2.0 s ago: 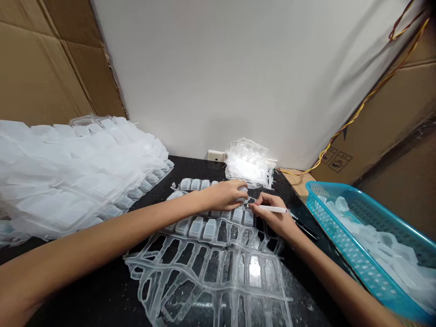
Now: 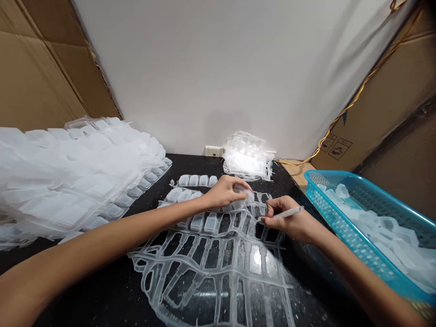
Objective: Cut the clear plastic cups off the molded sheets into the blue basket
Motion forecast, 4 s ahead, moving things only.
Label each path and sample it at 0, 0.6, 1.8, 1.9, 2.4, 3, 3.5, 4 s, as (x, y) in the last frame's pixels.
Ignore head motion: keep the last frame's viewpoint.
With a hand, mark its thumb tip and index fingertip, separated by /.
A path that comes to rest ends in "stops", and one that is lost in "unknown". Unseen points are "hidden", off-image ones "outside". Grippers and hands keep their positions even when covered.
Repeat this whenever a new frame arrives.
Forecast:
white craft knife: (285, 213) (302, 201) (285, 206) (286, 207) (278, 217) (279, 210) (388, 198) (287, 218)
handful of clear plastic cups: (244, 196) (253, 179) (256, 194) (258, 192) (249, 203) (257, 185) hidden hidden
left hand: (248, 195)/(251, 190) (260, 175)/(260, 173) (244, 178)/(255, 181) (242, 178)/(254, 180) (223, 157)/(235, 160) (246, 156)/(247, 153) (322, 172)/(324, 180) (242, 215)/(247, 205)
right hand: (264, 222)/(273, 222) (281, 184)/(274, 192) (266, 197)/(268, 194) (267, 197)/(269, 196) (259, 208)/(259, 207) (269, 196)/(264, 200) (375, 172)/(367, 166) (255, 210)/(267, 220)

